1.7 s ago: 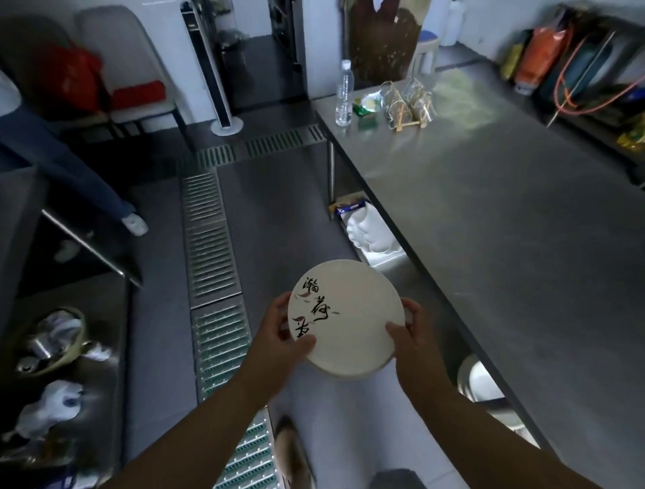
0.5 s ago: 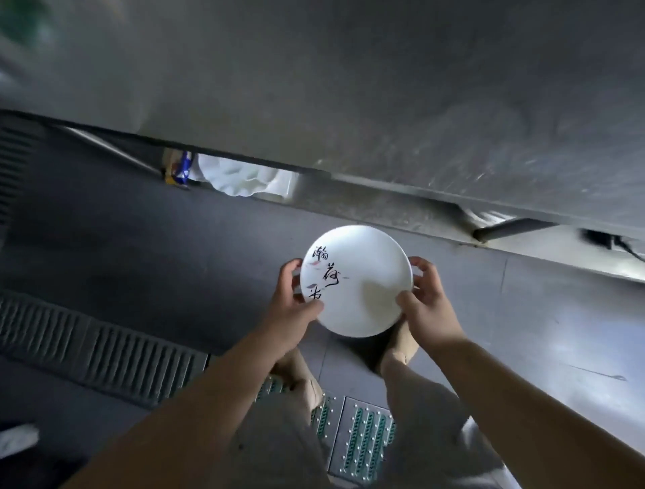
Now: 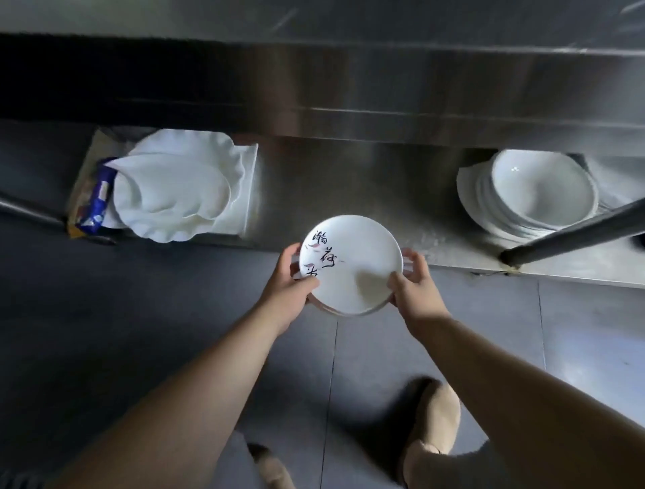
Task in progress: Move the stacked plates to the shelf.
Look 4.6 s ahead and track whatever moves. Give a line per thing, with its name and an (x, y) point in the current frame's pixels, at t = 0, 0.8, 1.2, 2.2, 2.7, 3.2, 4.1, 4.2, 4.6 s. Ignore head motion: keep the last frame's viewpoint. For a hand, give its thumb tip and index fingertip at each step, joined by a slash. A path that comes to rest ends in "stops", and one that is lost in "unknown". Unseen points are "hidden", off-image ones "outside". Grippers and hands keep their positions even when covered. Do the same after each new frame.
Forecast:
stack of white plates with calligraphy: (351, 264) (359, 215) (360, 210) (363, 217) stops
left hand: (316, 284)/(309, 247) (333, 222)/(330, 196) (338, 223)/(324, 196) (296, 397)/(276, 293) unknown
right hand: (391, 280)/(394, 256) (385, 223)/(394, 208) (381, 230)/(401, 207) (516, 410)/(516, 318) unknown

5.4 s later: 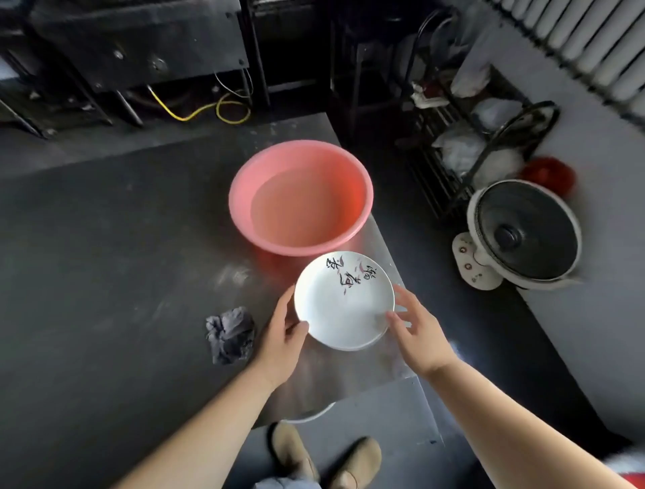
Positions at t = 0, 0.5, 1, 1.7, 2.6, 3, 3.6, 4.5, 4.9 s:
stack of white plates with calligraphy: (345, 300) (345, 300) (326, 321) outside hidden hidden outside outside outside
left hand: (301, 328)/(299, 289) (309, 329)/(305, 284) (286, 361)/(276, 301) outside unknown
right hand: (386, 310)/(387, 285) (390, 318)/(384, 282) (379, 337)/(363, 296) outside unknown

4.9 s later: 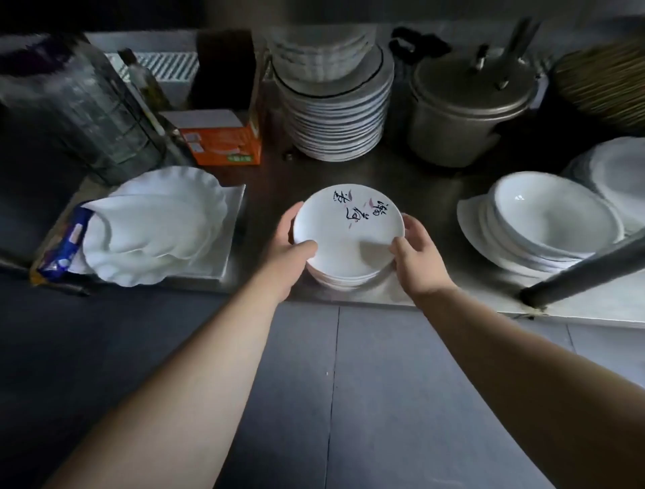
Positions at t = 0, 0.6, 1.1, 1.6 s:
stack of white plates with calligraphy: (349, 233) (348, 219) stops
left hand: (314, 254)/(312, 206) (324, 234)/(311, 195) stops
right hand: (392, 247)/(386, 219) (389, 228)/(388, 204) (388, 239)/(387, 211) (389, 240)/(395, 210)

